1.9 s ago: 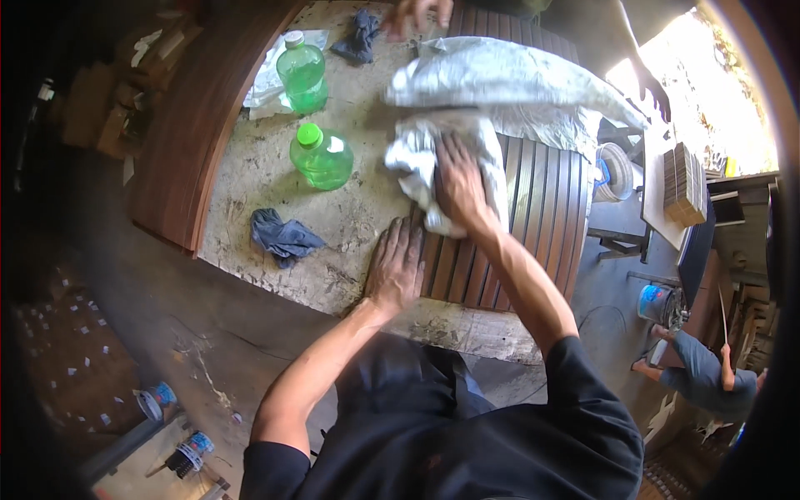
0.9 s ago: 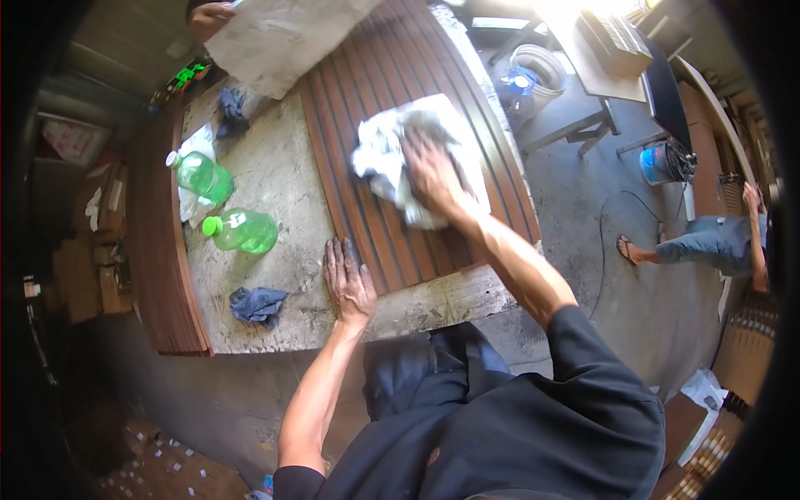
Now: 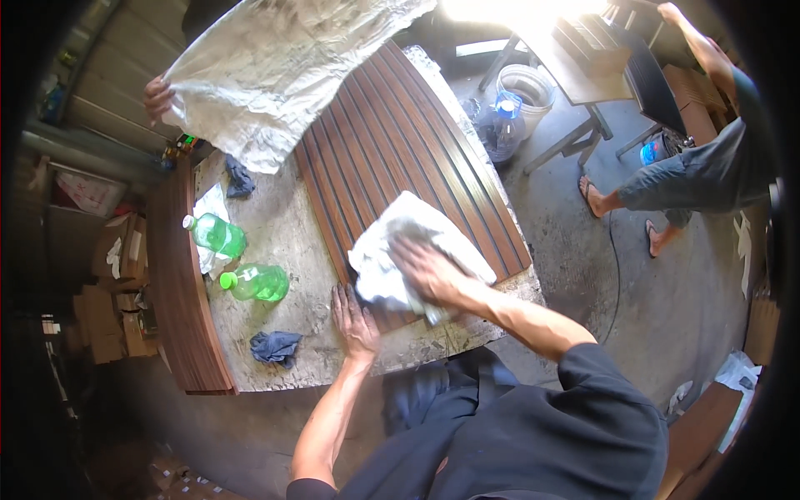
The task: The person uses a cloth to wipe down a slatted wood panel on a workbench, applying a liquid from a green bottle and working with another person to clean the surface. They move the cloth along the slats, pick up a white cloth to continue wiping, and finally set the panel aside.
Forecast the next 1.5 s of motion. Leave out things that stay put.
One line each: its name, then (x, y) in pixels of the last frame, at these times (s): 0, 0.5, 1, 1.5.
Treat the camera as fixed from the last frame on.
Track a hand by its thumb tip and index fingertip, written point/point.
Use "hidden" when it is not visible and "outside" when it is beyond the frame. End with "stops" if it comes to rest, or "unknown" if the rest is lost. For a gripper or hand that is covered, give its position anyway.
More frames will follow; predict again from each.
crumpled white wiping cloth: (415, 256) (431, 154) (441, 270) (458, 258)
left hand: (366, 307)/(348, 285) (372, 303)/(354, 280) (375, 304)/(355, 282) (277, 308)/(262, 299)
right hand: (413, 275)/(390, 250) (421, 161)/(415, 139) (435, 287)/(421, 259) (446, 267)/(439, 239)

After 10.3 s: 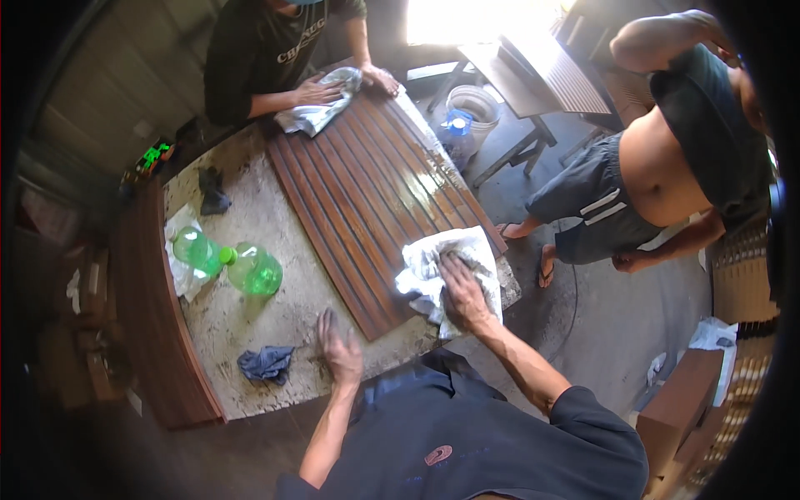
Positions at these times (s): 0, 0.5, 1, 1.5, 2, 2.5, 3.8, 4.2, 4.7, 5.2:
crumpled white wiping cloth: (450, 278) (468, 251) (363, 226) (342, 231) (354, 257) (430, 257) (433, 168) (361, 231) (353, 240) (339, 206)
left hand: (350, 329)/(331, 311) (362, 317)/(342, 298) (362, 315)/(344, 296) (363, 316)/(350, 301) (360, 319)/(345, 305) (353, 322)/(341, 308) (356, 320)/(344, 305) (359, 318)/(348, 303) (336, 320)/(320, 306) (340, 320)/(325, 307)
right hand: (450, 282)/(443, 257) (463, 253)/(461, 225) (361, 249)/(343, 225) (342, 246)/(321, 227) (357, 268)/(338, 247) (430, 261)/(418, 233) (426, 188)/(417, 161) (362, 240)/(345, 220) (359, 248)/(339, 235) (338, 220)/(319, 204)

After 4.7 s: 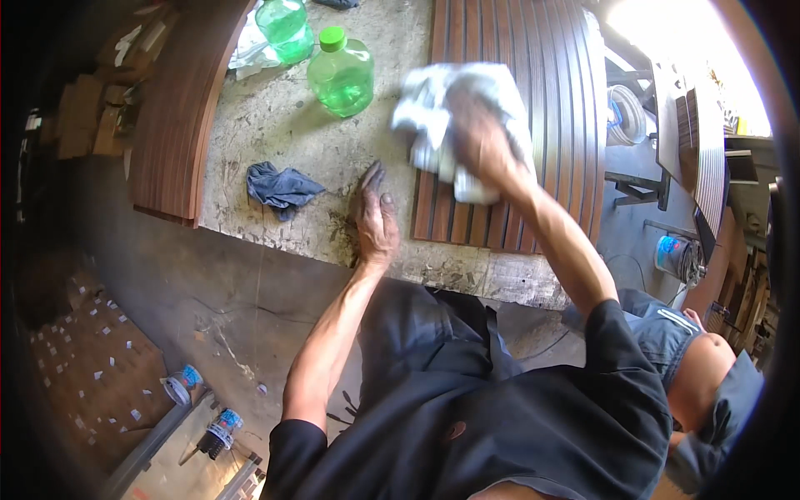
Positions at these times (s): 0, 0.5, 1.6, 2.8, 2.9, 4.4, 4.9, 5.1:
crumpled white wiping cloth: (462, 127) (472, 86) (523, 185) (468, 207) (468, 211) (464, 194) (468, 179) (448, 132)
left hand: (393, 193)/(383, 166) (396, 196)/(387, 171) (400, 209)/(398, 185) (406, 203)/(404, 168) (407, 201)/(405, 165) (427, 163)/(426, 127) (423, 158)/(417, 124) (410, 153)/(398, 121)
right hand: (463, 140)/(452, 112) (461, 98)/(454, 69) (521, 183)/(527, 148) (452, 212)/(468, 185) (445, 213)/(464, 185) (459, 188)/(480, 164) (455, 178)/(466, 143) (432, 139)/(439, 109)

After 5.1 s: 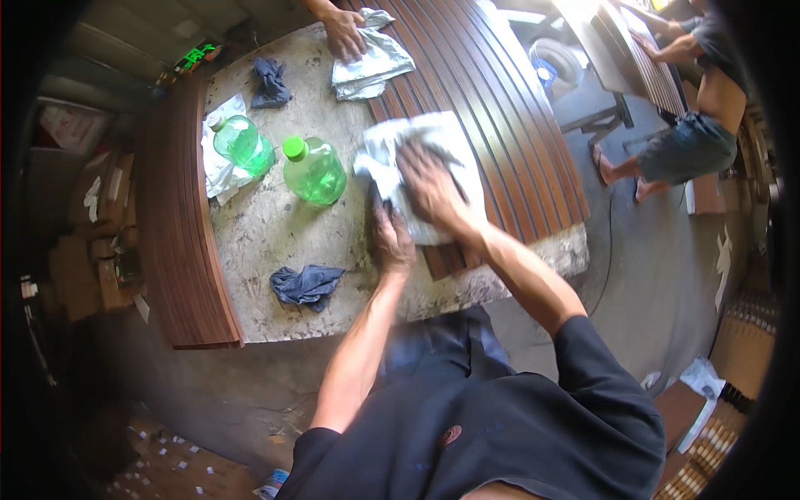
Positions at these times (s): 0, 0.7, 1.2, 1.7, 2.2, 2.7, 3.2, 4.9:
crumpled white wiping cloth: (420, 172) (484, 203) (462, 188) (432, 139) (485, 92) (528, 125) (426, 165) (470, 292)
slatted wood panel: (481, 112) (481, 112) (481, 112) (481, 112) (481, 112) (481, 112) (481, 112) (512, 115)
left hand: (399, 208)/(375, 184) (406, 212)/(392, 187) (409, 214)/(398, 187) (420, 201)/(411, 181) (413, 206)/(404, 180) (405, 216)/(394, 191) (403, 223)/(393, 201) (425, 204)/(419, 176)
right hand: (411, 185)/(403, 157) (471, 214)/(455, 186) (465, 189)/(446, 166) (425, 153)/(410, 128) (471, 103)/(466, 83) (513, 135)/(507, 107) (400, 181)/(386, 152) (482, 296)/(466, 279)

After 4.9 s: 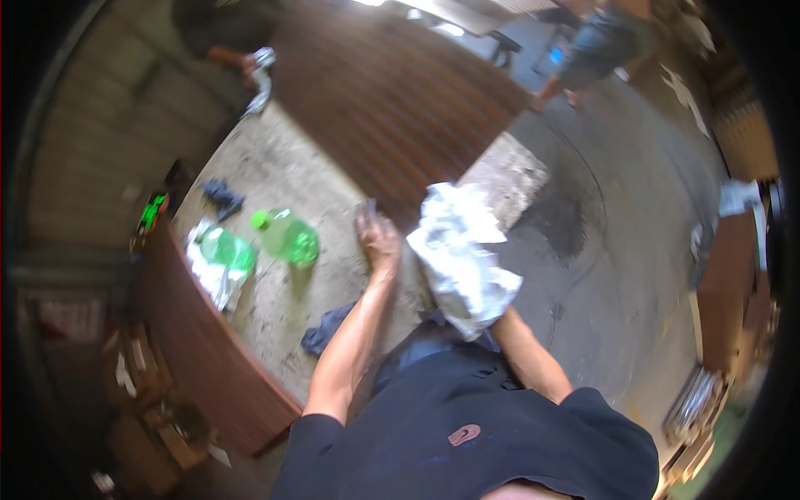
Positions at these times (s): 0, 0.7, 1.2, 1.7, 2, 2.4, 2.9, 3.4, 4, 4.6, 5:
crumpled white wiping cloth: (460, 256) (381, 273) stops
slatted wood panel: (388, 106) (356, 92) stops
left hand: (387, 218)/(370, 201) (310, 313)/(300, 302) (286, 338)/(273, 332) (280, 335)/(270, 328) stops
right hand: (478, 257)/(457, 253) (408, 251)/(400, 245) (472, 196)/(478, 176) (456, 205)/(465, 183) (454, 207)/(461, 185) (447, 205)/(454, 186) (445, 208)/(451, 186) (452, 210)/(456, 188) (452, 209)/(457, 186) unknown

